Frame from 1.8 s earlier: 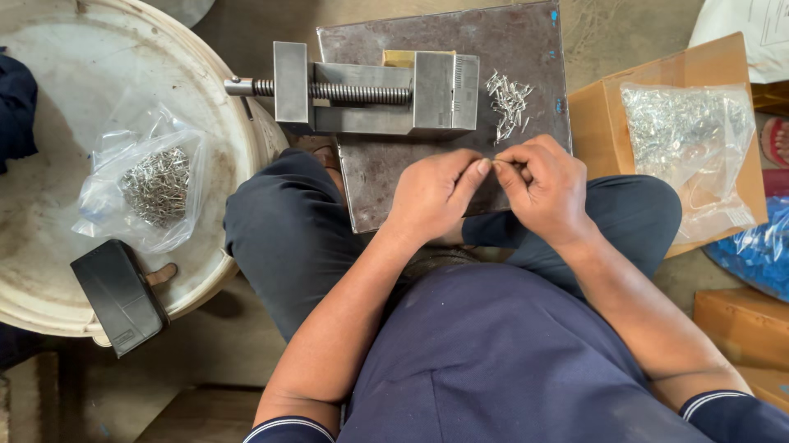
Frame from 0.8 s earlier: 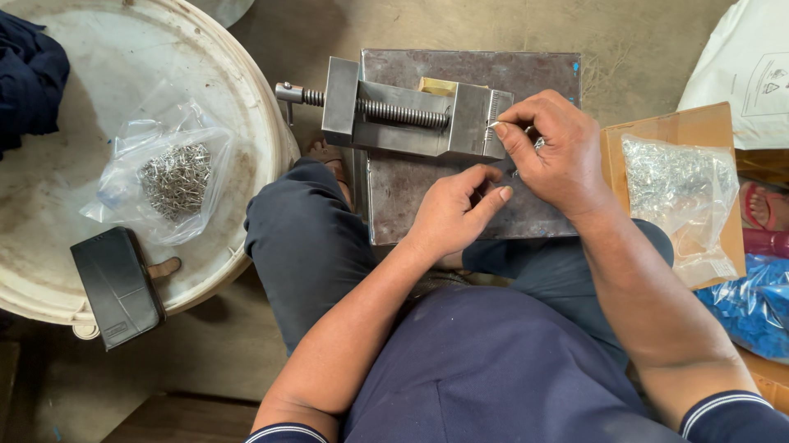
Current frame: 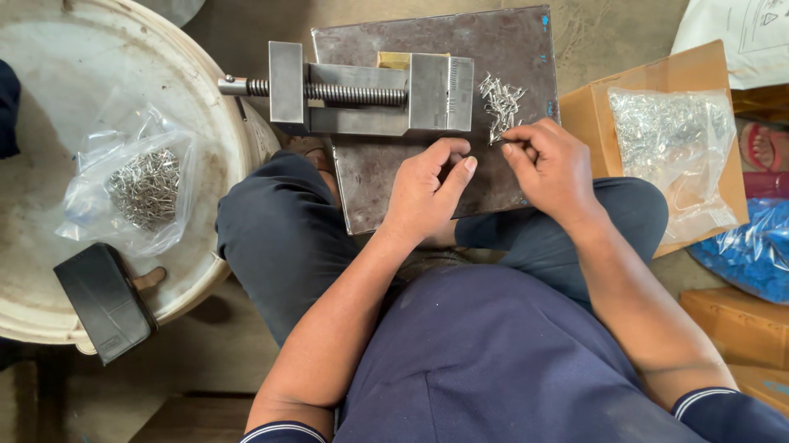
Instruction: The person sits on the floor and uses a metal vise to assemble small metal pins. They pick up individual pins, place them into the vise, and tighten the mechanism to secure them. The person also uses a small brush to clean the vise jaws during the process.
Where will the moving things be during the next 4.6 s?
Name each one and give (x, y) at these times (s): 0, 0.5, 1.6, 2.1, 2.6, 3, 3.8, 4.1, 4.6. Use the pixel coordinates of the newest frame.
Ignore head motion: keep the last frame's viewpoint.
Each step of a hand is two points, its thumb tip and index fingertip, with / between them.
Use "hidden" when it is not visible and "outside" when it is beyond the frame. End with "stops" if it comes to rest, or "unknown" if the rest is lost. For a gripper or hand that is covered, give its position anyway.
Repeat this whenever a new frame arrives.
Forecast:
small cluster of silver metal pins: (498, 137) (486, 155) stops
small silver metal pin: hidden hidden hidden hidden (479, 169) (490, 164) (458, 102) (456, 101) hidden
left hand: (471, 163)/(466, 149) (471, 165)/(467, 151) (476, 169)/(470, 152) (467, 156)/(464, 154) (471, 162)/(465, 155) (481, 171)/(481, 153) (475, 162)/(474, 163) (482, 167)/(475, 165) (469, 159)/(465, 162)
right hand: (508, 146)/(510, 136) (495, 170)/(497, 160) (498, 164)/(502, 160) (505, 157)/(505, 152) (488, 179)/(485, 170) (506, 162)/(502, 164) (471, 99)/(477, 93) (465, 99)/(468, 93) (509, 123)/(510, 115)

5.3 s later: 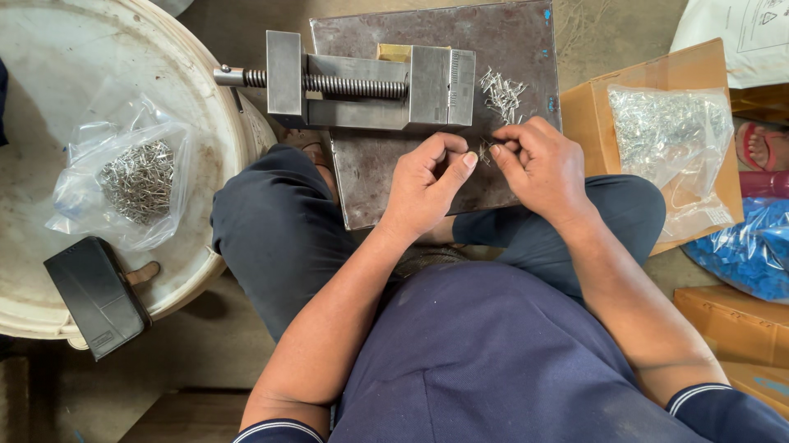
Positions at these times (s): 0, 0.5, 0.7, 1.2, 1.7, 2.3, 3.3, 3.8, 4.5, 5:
small silver metal pin: hidden (490, 152) (501, 159) (483, 159) (481, 155) (483, 152) (461, 97) (484, 155) (464, 108) hidden
left hand: (472, 158)/(467, 158) (478, 159)/(472, 154) (490, 161)/(475, 154) (477, 159)/(479, 179) (480, 166)/(479, 165) (476, 158)/(477, 167) (471, 149)/(472, 160) (482, 164)/(479, 165) (475, 155)/(463, 147) (469, 151)/(461, 141)
right hand: (495, 151)/(499, 138) (495, 150)/(502, 146) (493, 159)/(500, 153) (482, 162)/(494, 162) (489, 162)/(492, 155) (490, 158)/(495, 152) (476, 108)/(478, 100) (497, 156)/(495, 150) (472, 107)/(474, 101) (493, 113)/(493, 99)

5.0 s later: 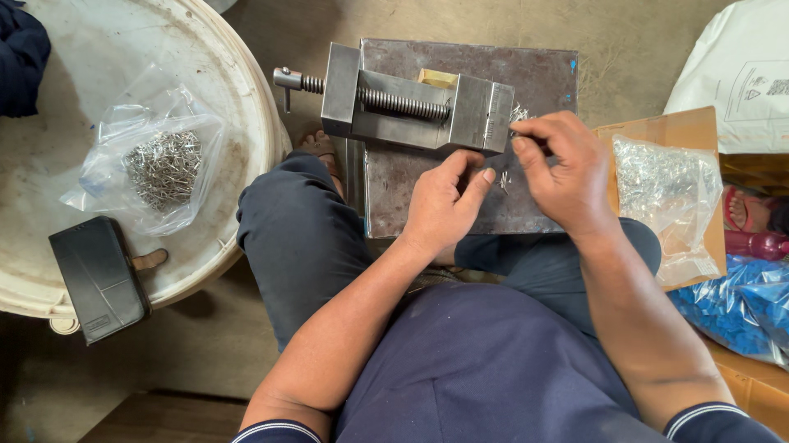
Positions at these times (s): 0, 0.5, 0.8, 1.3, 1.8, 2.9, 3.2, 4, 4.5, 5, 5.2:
small silver metal pin: hidden hidden hidden hidden hidden (501, 177) (500, 176) (491, 130) (491, 130) (482, 134) hidden
left hand: (491, 172)/(482, 162) (483, 171)/(474, 164) (484, 174)/(475, 164) (486, 177)/(475, 165) (486, 176)/(476, 166) (497, 188)/(494, 188) (496, 184)/(497, 183) (498, 180)/(490, 166) (498, 181)/(491, 166) (495, 179)/(488, 165) (489, 176)/(483, 163)
right hand: (517, 140)/(518, 127) (510, 182)/(511, 175) (503, 186)/(506, 175) (502, 184)/(503, 170) (511, 180)/(511, 164) (505, 180)/(513, 179) (511, 178)/(510, 170) (498, 129)/(504, 126) (498, 129)/(504, 125) (515, 132)/(520, 124) (524, 146)/(530, 131)

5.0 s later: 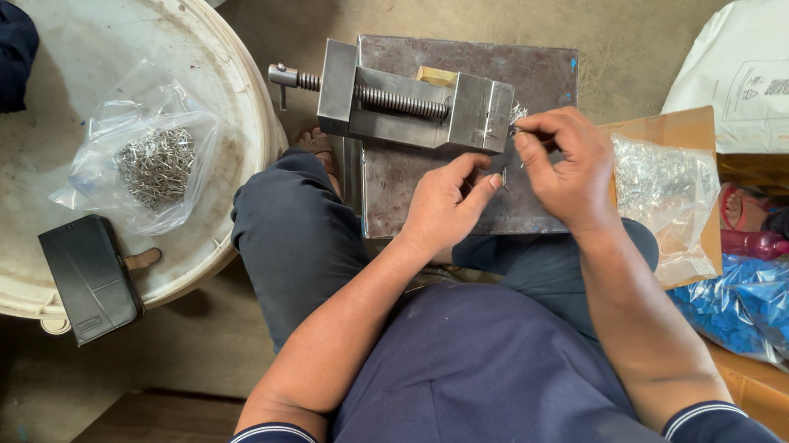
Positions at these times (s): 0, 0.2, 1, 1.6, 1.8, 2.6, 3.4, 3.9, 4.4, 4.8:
small silver metal pin: hidden hidden hidden hidden (505, 163) (500, 176) (496, 131) (493, 132) (489, 136) hidden
left hand: (498, 179)/(490, 165) (492, 176)/(486, 163) (493, 174)/(487, 158) (490, 176)/(484, 162) (491, 178)/(486, 162) (495, 186)/(496, 181) (497, 178)/(488, 168) (496, 178)/(487, 165) (498, 178)/(487, 165) (475, 160)/(468, 157)
right hand: (520, 132)/(524, 123) (528, 145)/(534, 130) (510, 161)/(519, 127) (512, 163)/(509, 159) (511, 163)/(515, 161) (509, 181)/(509, 171) (506, 131)/(510, 131) (504, 132)/(509, 129) (501, 136)/(505, 130) (522, 159)/(526, 152)

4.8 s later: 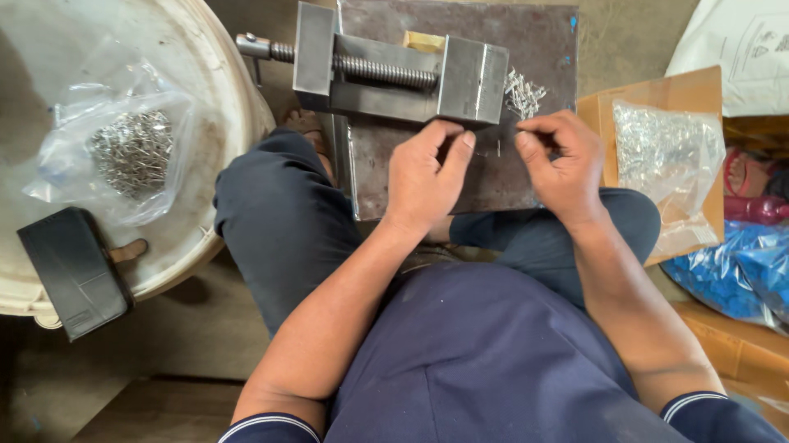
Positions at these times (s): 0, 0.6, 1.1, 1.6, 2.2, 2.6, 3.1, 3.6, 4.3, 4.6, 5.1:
small silver metal pin: (482, 154) (487, 161) (492, 160) (489, 154) (480, 116) hidden hidden hidden hidden hidden hidden
small silver metal pin: (498, 148) (498, 148) (498, 148) (498, 148) (498, 148) (498, 148) (499, 140) (499, 150) (487, 111) (484, 112) hidden
left hand: (470, 136)/(463, 133) (476, 147)/(467, 141) (492, 165)/(484, 168) (476, 142)/(481, 164) (486, 148)/(480, 146) (486, 147)/(478, 147) (486, 151)/(478, 149) (494, 160)/(496, 155) (492, 157)/(484, 140) stops
right hand: (519, 133)/(523, 125) (490, 163)/(492, 159) (495, 173)/(500, 168) (493, 153)/(504, 148) (490, 117)/(493, 111) (523, 116)/(525, 107) (503, 145)/(506, 138) (506, 150)/(508, 143) (496, 109)/(505, 105) (492, 110)/(502, 105) (572, 100)/(574, 89)

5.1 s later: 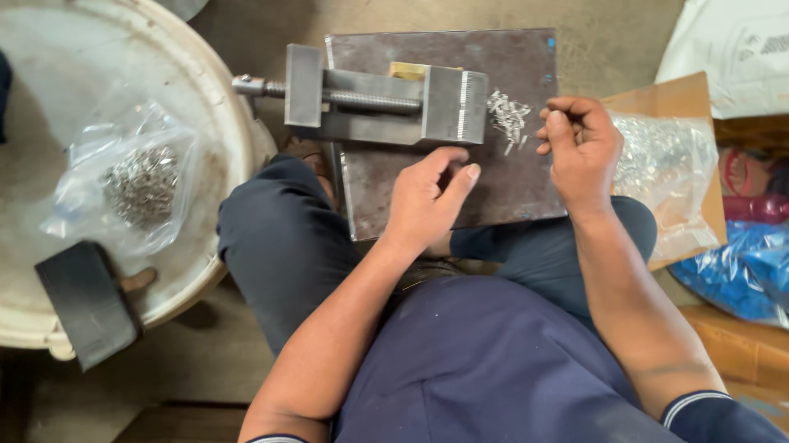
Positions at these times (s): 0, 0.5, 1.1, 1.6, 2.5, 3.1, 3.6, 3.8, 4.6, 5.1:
small silver metal pin: hidden (519, 142) (498, 163) (479, 165) (465, 136) hidden hidden hidden hidden hidden
small silver metal pin: hidden hidden hidden hidden hidden (504, 148) (504, 149) (506, 164) (476, 146) (462, 139)
left hand: (475, 171)/(466, 157) (474, 174)/(464, 159) (487, 179)/(478, 165) (476, 173)/(478, 174) (477, 173)/(469, 158) (475, 175)/(465, 167) (476, 175)/(467, 163) (479, 178)/(472, 155) (471, 169)/(474, 167) (476, 173)/(476, 158)
right hand: (553, 114)/(554, 103) (525, 136)/(531, 131) (507, 155)/(516, 155) (484, 165)/(486, 159) (474, 139)/(472, 127) (519, 147)/(524, 135) (510, 155)/(515, 151) (514, 162)/(512, 163) (486, 144)/(496, 136) (472, 136)/(473, 131)

